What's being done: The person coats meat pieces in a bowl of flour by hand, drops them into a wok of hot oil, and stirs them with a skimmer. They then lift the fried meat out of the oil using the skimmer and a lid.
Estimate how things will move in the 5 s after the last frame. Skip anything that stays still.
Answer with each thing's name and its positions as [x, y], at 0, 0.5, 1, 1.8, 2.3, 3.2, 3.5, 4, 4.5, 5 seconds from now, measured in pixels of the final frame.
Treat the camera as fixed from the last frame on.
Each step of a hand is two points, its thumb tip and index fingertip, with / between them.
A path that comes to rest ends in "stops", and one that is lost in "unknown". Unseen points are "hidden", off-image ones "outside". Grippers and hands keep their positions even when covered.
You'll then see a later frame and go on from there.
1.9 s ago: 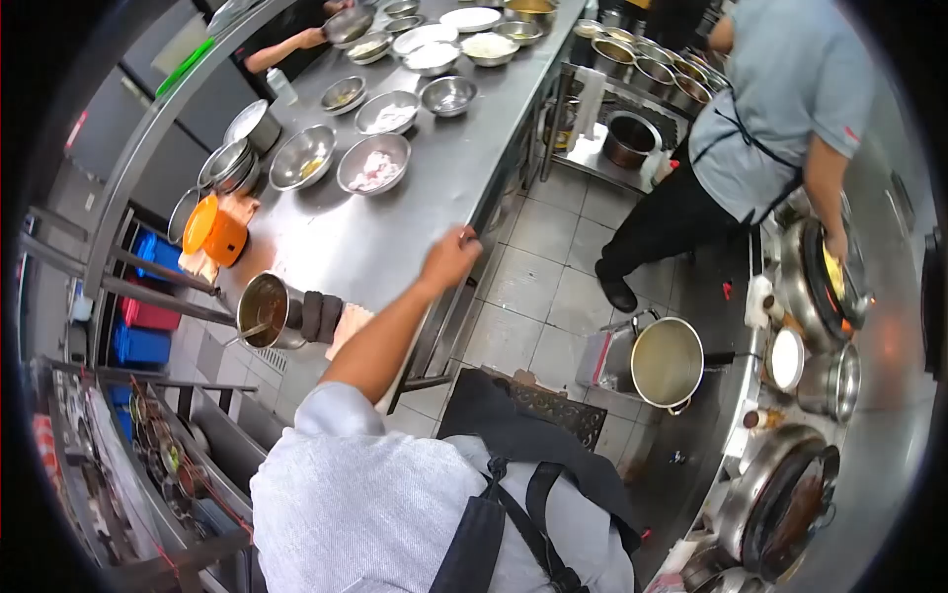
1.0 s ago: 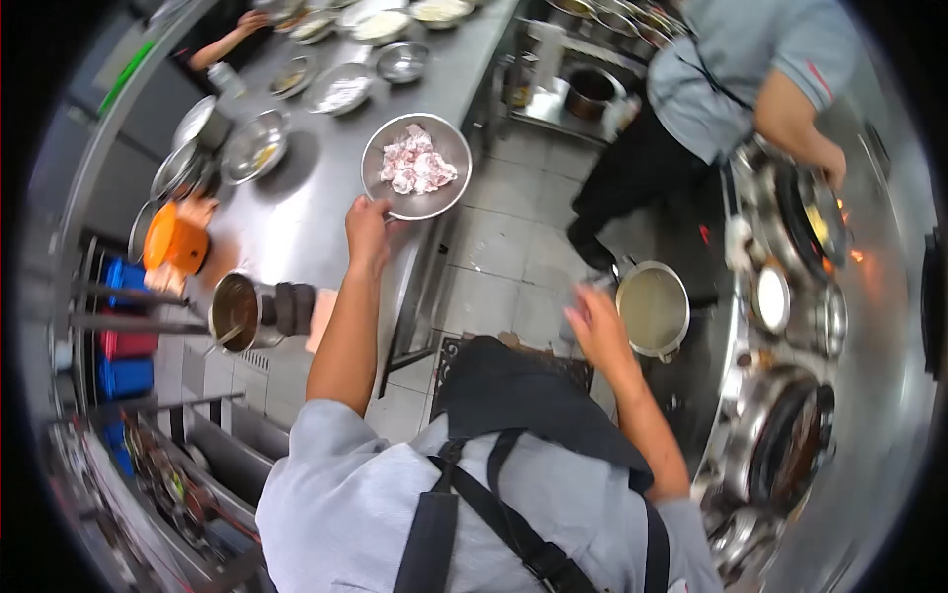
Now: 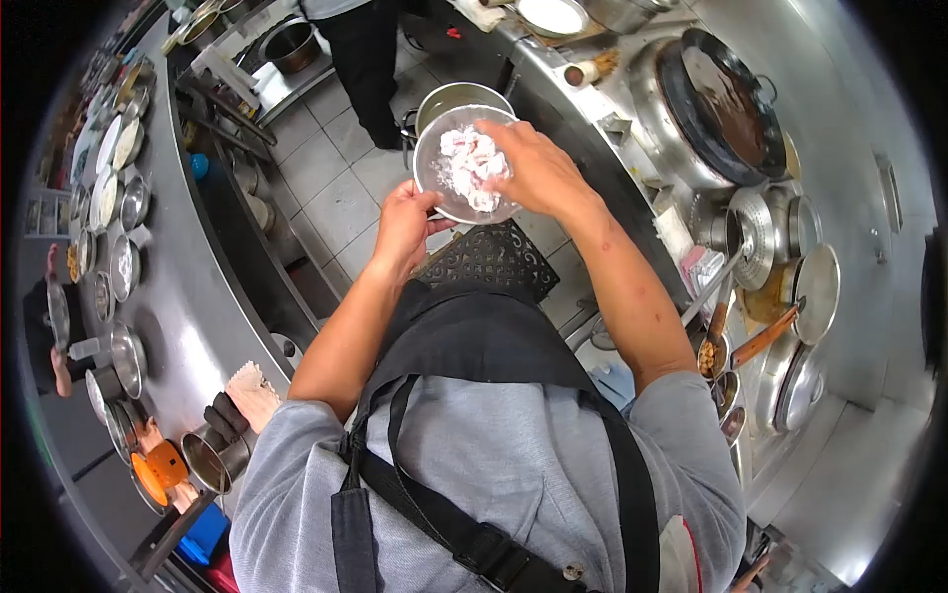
steel bowl of floured meat: [470, 165] [585, 192] [596, 159] [596, 160] [588, 156] [604, 169] [597, 162] [597, 162] [598, 177] [603, 165]
left hand: [441, 192]/[442, 188] [539, 208]/[542, 203] [545, 169]/[551, 165] [549, 169]/[553, 168] [539, 170]/[545, 168] [556, 177]/[553, 176] [550, 174]/[547, 172] [553, 176]/[545, 174] [548, 186]/[548, 183] [555, 176]/[548, 174]
right hand: [488, 183]/[484, 129] [586, 187]/[590, 160] [574, 156]/[573, 145] [588, 145]/[606, 133] [562, 164]/[570, 137] [593, 161]/[613, 145] [583, 198]/[582, 147] [597, 168]/[607, 141] [585, 184]/[583, 164] [607, 177]/[607, 147]

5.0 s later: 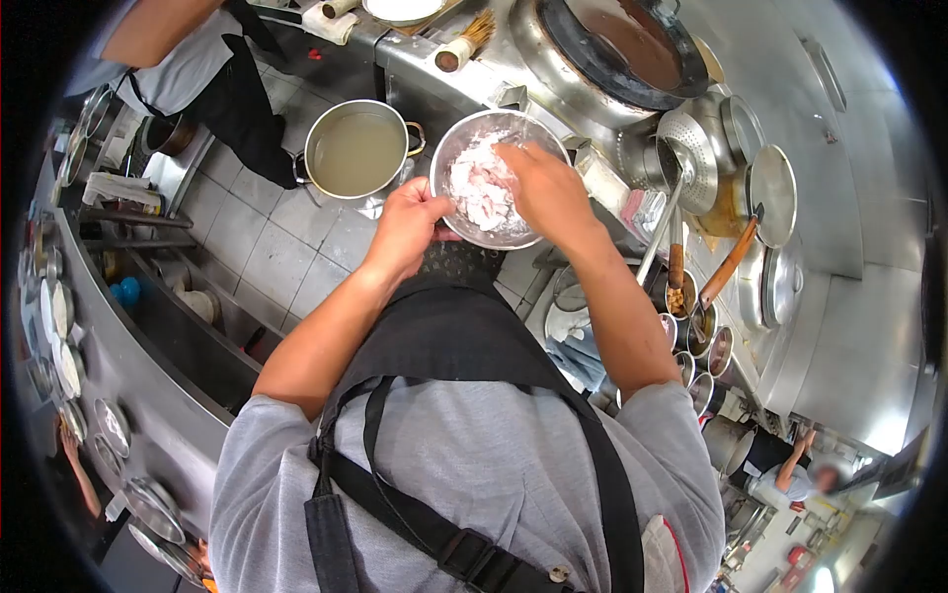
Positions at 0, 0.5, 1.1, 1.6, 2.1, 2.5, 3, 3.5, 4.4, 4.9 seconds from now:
steel bowl of floured meat: [499, 179] [496, 176] [503, 183] [525, 202] [510, 156] [524, 135] [555, 97] [515, 118] [525, 118] [515, 118]
floured meat piece: hidden hidden [562, 153] [522, 143] [629, 99] [676, 85] [666, 60] stops
left hand: [454, 200]/[446, 202] [453, 197]/[444, 200] [459, 204]/[459, 203] [484, 230]/[489, 217] [464, 182]/[469, 172] [481, 159]/[484, 151] [519, 123]/[517, 122] [479, 144]/[475, 146] [485, 147]/[481, 148] [479, 147]/[473, 151]
right hand: [512, 178]/[501, 145] [538, 162]/[539, 150] [598, 149]/[575, 134] [546, 133]/[526, 165] [539, 141]/[540, 121] [688, 61]/[693, 58] [649, 78]/[647, 50] [564, 70]/[560, 65] [538, 124]/[539, 112] [540, 125]/[528, 105]

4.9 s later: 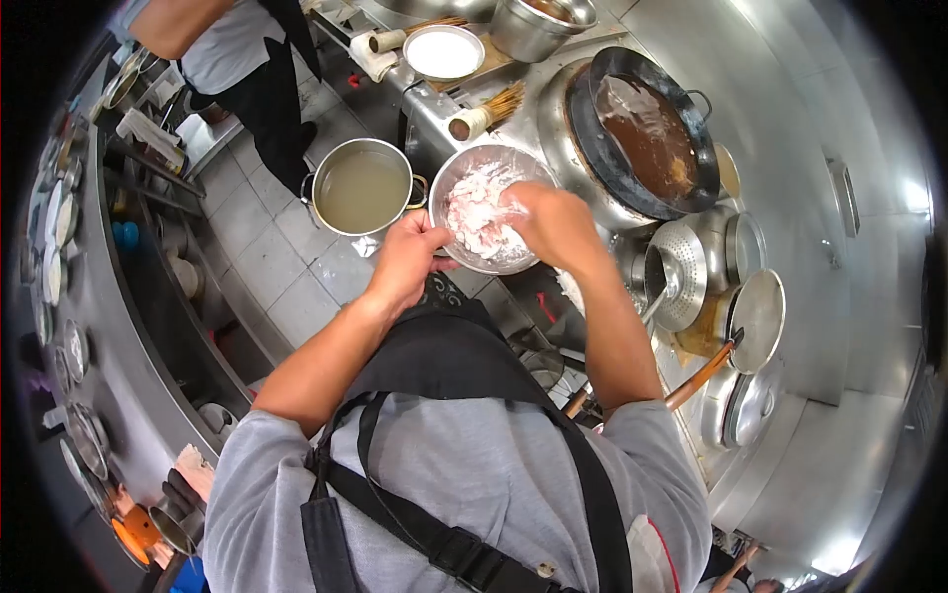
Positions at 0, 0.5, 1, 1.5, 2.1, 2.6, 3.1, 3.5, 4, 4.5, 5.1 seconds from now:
steel bowl of floured meat: [493, 209] [482, 201] [475, 212] [475, 206] [475, 212] [493, 215] [499, 213] [501, 206] [466, 204] [479, 203] [469, 203]
floured meat piece: hidden [519, 170] [547, 182] [500, 224] [515, 176] [514, 154] [667, 180] [667, 180] hidden hidden hidden
floured meat piece: hidden hidden hidden hidden hidden hidden hidden hidden [540, 135] [499, 163] [522, 143]
left hand: [452, 229]/[445, 232] [440, 227]/[433, 230] [437, 233]/[434, 234] [435, 234]/[431, 236] [436, 238]/[433, 239] [446, 239]/[447, 237] [453, 236]/[453, 234] [460, 233]/[452, 236] [430, 231]/[420, 234] [435, 234]/[422, 243] [429, 229]/[419, 235]
right hand: [514, 221]/[509, 198] [512, 171]/[509, 166] [533, 187]/[528, 173] [503, 231]/[506, 218] [523, 168]/[525, 155] [509, 146]/[501, 165] [704, 179]/[716, 170] [530, 205]/[524, 187] [542, 145]/[539, 131] [497, 168]/[508, 165] [529, 141]/[517, 128]

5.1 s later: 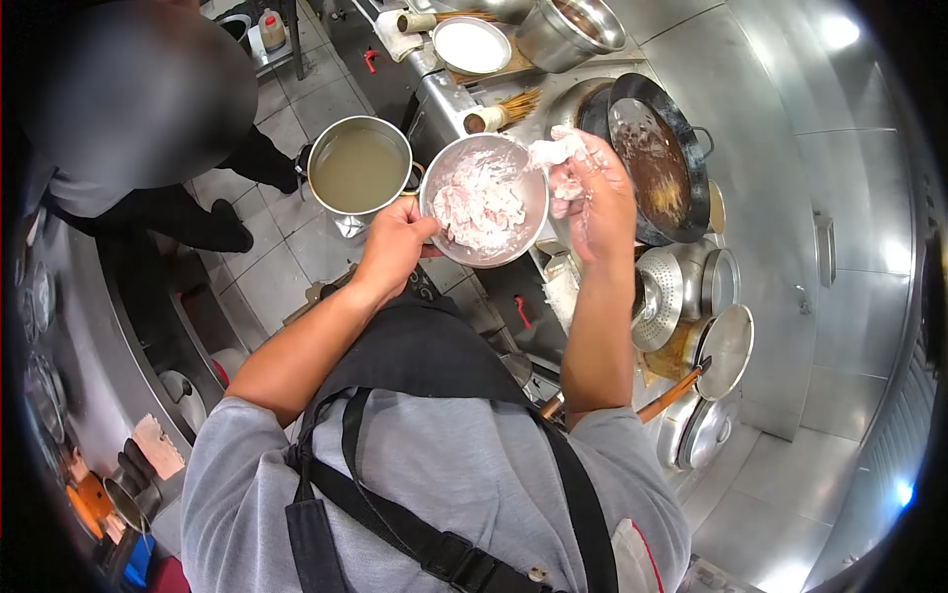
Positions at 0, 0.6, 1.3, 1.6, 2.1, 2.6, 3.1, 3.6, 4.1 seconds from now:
floured meat piece: [555, 153] [544, 174] hidden hidden hidden hidden hidden hidden hidden
floured meat piece: hidden hidden hidden hidden [530, 152] [625, 164] hidden hidden hidden
right hand: [563, 153]/[552, 137] [538, 176]/[536, 173] [647, 179]/[653, 164] [515, 201]/[511, 181] [560, 147]/[549, 142] [621, 165]/[628, 155] [629, 188]/[632, 171] [518, 188]/[522, 178] [530, 183]/[534, 177]

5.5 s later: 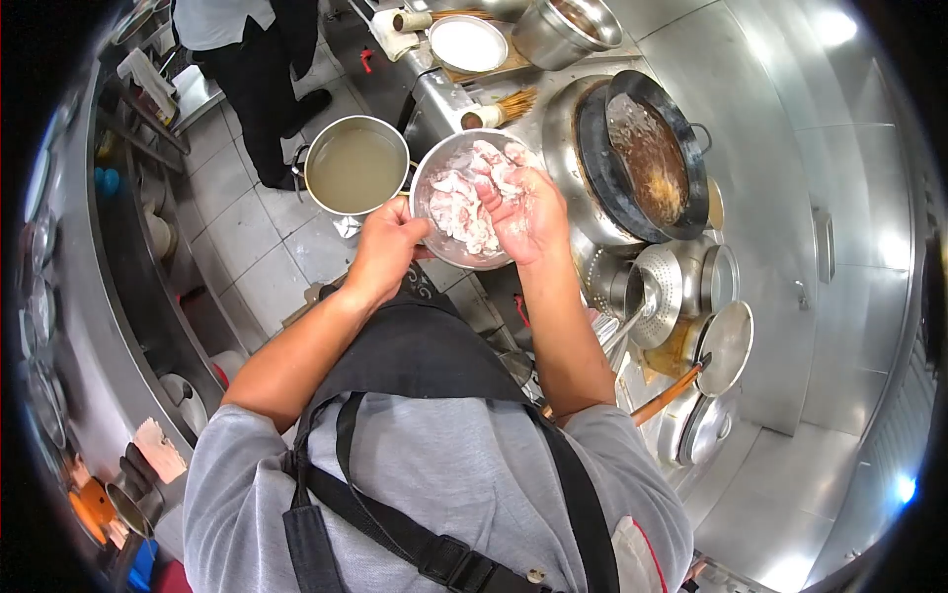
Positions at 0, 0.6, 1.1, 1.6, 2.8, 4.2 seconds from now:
floured meat piece: [504, 173] [637, 171] hidden hidden hidden hidden
floured meat piece: hidden hidden hidden [500, 167] [485, 186] [656, 211]
right hand: [514, 159]/[509, 147] [633, 170]/[637, 157] [610, 183]/[614, 152] [507, 158]/[501, 135] [496, 187]/[494, 175] [674, 198]/[680, 191]

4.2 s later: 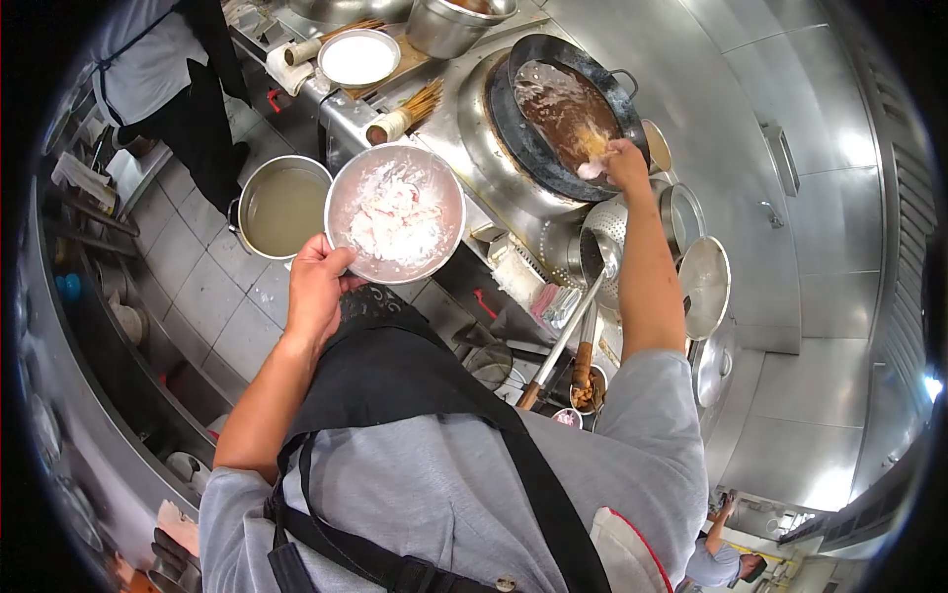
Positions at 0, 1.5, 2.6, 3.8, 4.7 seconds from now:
steel bowl of floured meat: [394, 212] [380, 213] [370, 208] [378, 203] [413, 215]
floured meat piece: hidden hidden [375, 208] [431, 128] hidden
left hand: [350, 248]/[344, 250] [346, 247]/[337, 255] [335, 245]/[325, 255] [340, 245]/[338, 244] [367, 249]/[356, 256]
right hand: [606, 152]/[611, 142] [418, 202]/[407, 190] [375, 213]/[382, 205] [436, 127]/[436, 150] [417, 200]/[403, 185]

